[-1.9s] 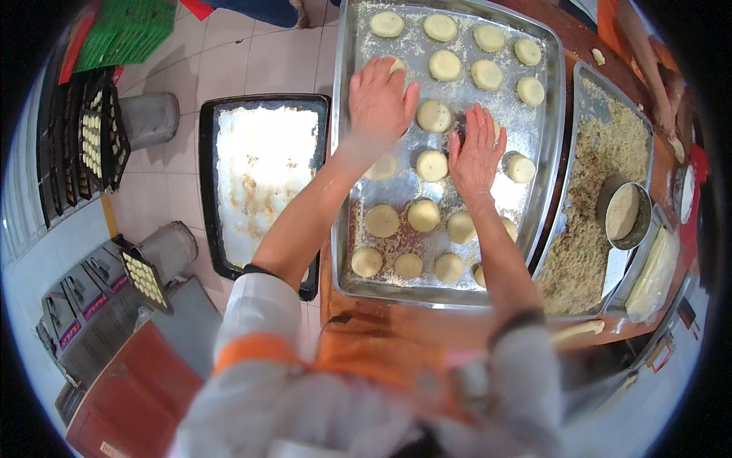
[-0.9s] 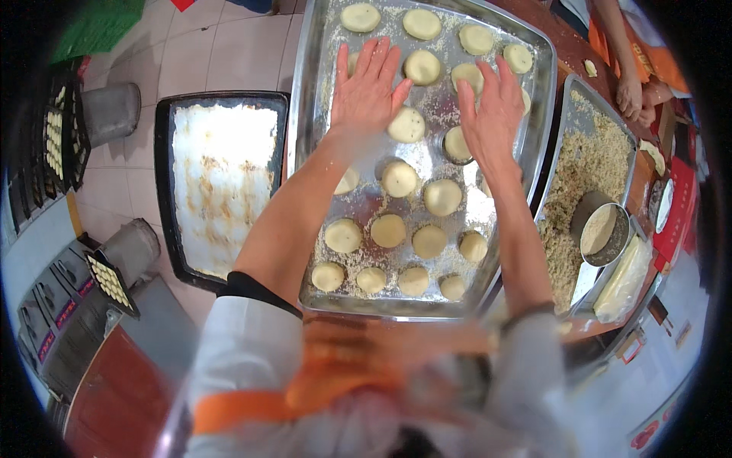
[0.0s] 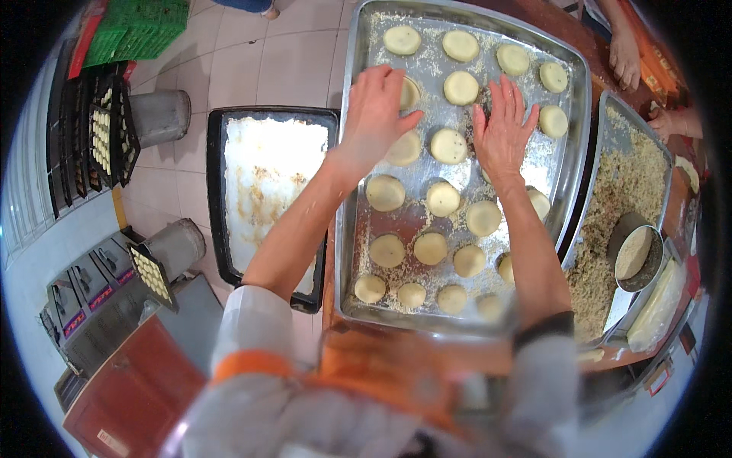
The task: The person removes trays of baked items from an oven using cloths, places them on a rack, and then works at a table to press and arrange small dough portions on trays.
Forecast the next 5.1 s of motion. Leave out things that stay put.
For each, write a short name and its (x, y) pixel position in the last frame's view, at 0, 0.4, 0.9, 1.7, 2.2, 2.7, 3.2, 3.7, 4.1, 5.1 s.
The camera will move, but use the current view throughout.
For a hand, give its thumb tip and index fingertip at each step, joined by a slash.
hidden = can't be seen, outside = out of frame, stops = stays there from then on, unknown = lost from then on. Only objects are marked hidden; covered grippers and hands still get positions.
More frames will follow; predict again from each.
metal ring mold: (401, 94) (396, 93) (399, 95) (405, 97) (403, 41) hidden hidden hidden (405, 43) hidden
metal ring mold: (496, 171) (494, 170) (497, 168) (502, 125) (502, 124) (504, 121) (518, 90) (514, 79) (512, 77) (506, 73)
left hand: (418, 120)/(405, 82) (448, 54)/(434, 25) (441, 50)/(421, 21) (425, 50)/(405, 23) (420, 65)/(397, 29) (452, 59)/(447, 25) (447, 58)/(446, 27) (450, 56)/(447, 24) (423, 54)/(409, 23) (484, 91)/(492, 40)
right hand: (479, 109)/(494, 86) (476, 109)/(496, 84) (488, 173)/(505, 138) (480, 61)/(491, 35) (479, 61)/(491, 40) (483, 65)/(501, 43) (502, 97)/(515, 67) (493, 29)/(507, 6) (484, 25)/(503, 1) (494, 76)/(505, 48)

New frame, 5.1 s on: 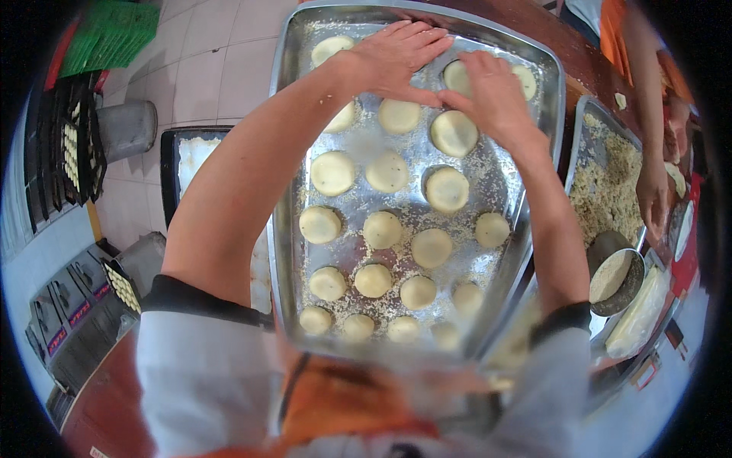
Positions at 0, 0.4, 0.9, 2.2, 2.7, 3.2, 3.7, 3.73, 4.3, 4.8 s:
metal ring mold: hidden hidden (407, 59) hidden hidden (402, 109) hidden hidden hidden hidden
metal ring mold: (462, 78) (521, 82) (513, 87) (515, 84) (519, 140) hidden hidden hidden (508, 135) (510, 200)
left hand: (436, 100)/(448, 39) (434, 92)/(448, 38) (438, 89)/(444, 37) (461, 80)/(445, 38) (457, 79)/(441, 38) (438, 102)/(421, 63) (412, 186)/(402, 135) (413, 192)/(401, 142) (445, 134)/(436, 93) (447, 130)/(435, 87)
right hand: (449, 81)/(463, 47) (502, 78)/(517, 51) (506, 24)/(523, 2) (502, 96)/(515, 62) (503, 121)/(524, 94) (494, 77)/(523, 49) (496, 75)/(525, 50) (497, 75)/(525, 49) (504, 104)/(530, 77) (498, 201)/(516, 160)

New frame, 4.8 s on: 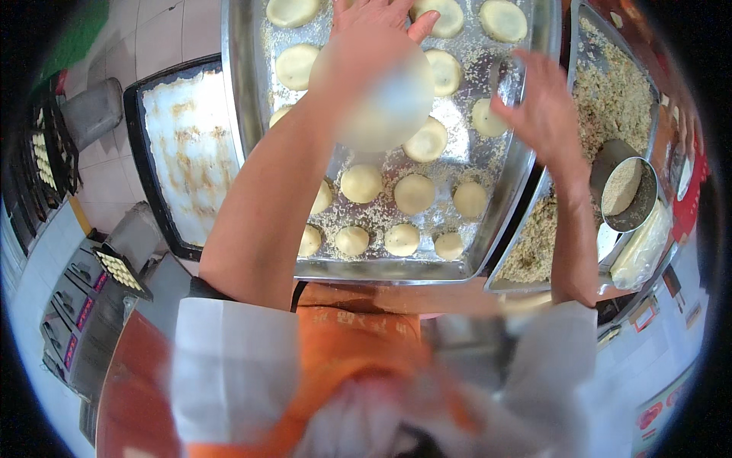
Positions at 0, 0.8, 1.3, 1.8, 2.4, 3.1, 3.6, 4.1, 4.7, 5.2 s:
metal ring mold: hidden (370, 55) (366, 123) hidden hidden (371, 109) (364, 181) hidden hidden (365, 176)
metal ring mold: (509, 82) hidden hidden (480, 109) (504, 170) hidden hidden (471, 198) (448, 244) hidden
left hand: (426, 13)/outside (392, 57)/(375, 21) (389, 135)/(371, 93) (431, 88)/(422, 42) (427, 85)/(419, 40) (388, 125)/(379, 88) (378, 200)/(380, 161) (424, 148)/(424, 107) (425, 149)/(422, 107) (393, 176)/(391, 136)
right hand: (494, 85)/(510, 42) (463, 53)/(483, 19) (468, 47)/(493, 18) (473, 87)/(494, 55) (482, 175)/(517, 142) (457, 139)/(487, 117) (460, 135)/(489, 116) (464, 158)/(499, 140) (447, 244)/(465, 224) (442, 192)/(472, 177)

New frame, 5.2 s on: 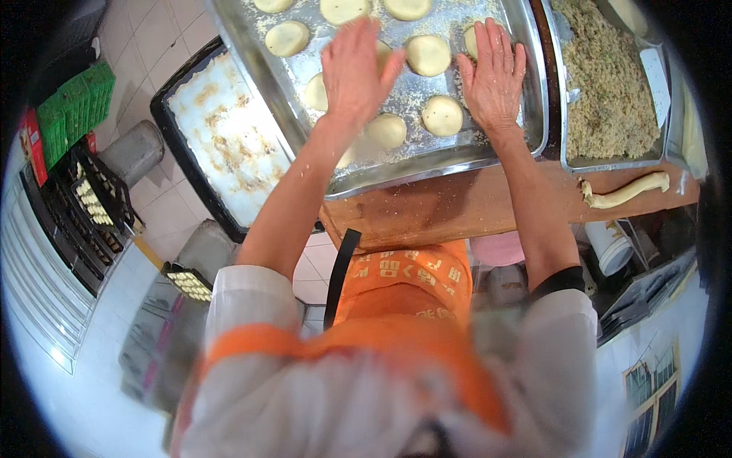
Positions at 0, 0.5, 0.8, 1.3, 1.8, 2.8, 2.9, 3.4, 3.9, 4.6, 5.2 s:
metal ring mold: (373, 61) (374, 90) (378, 86) (389, 132) hidden hidden hidden hidden hidden (418, 181) (424, 202)
metal ring mold: hidden hidden hidden hidden (497, 113) outside outside outside outside outside (470, 197)
left hand: (401, 51)/(377, 14) (384, 95)/(364, 59) (384, 91)/(379, 56) (369, 132)/(370, 114) (420, 89)/(399, 57) (434, 97)/(412, 59) (434, 97)/(411, 59) (436, 100)/(414, 64) (419, 131)/(392, 97) (437, 205)/(410, 159) (369, 170)/(359, 147)
right hand: (461, 55)/(477, 25) (465, 53)/(477, 26) (465, 52)/(475, 25) (466, 50)/(476, 24) (475, 62)/(493, 36) outside outside outside unknown

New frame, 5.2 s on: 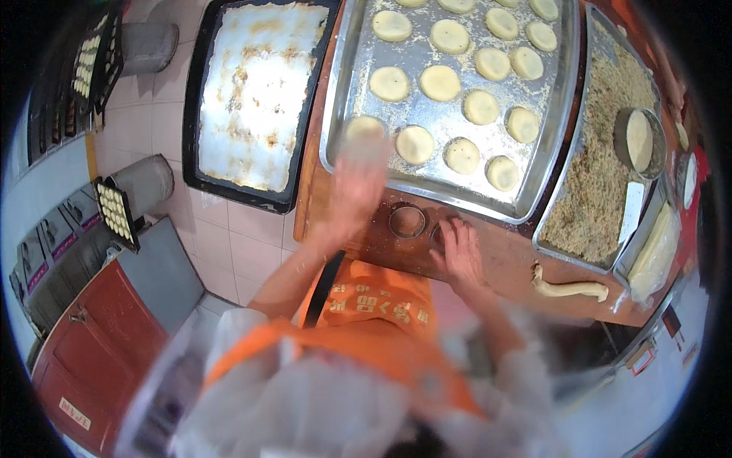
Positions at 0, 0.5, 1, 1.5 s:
round dough portion: (365, 134) (379, 168) (202, 157) (214, 161)
round dough portion: (462, 156) (488, 162) (250, 171) (228, 168)
left hand: (379, 168)/(384, 143) (372, 165)/(376, 161) (206, 164)/(204, 150) (221, 169)/(216, 152)
right hand: (438, 250)/(444, 223) (495, 171)/(496, 147) (258, 177)/(258, 162) (235, 178)/(232, 155)

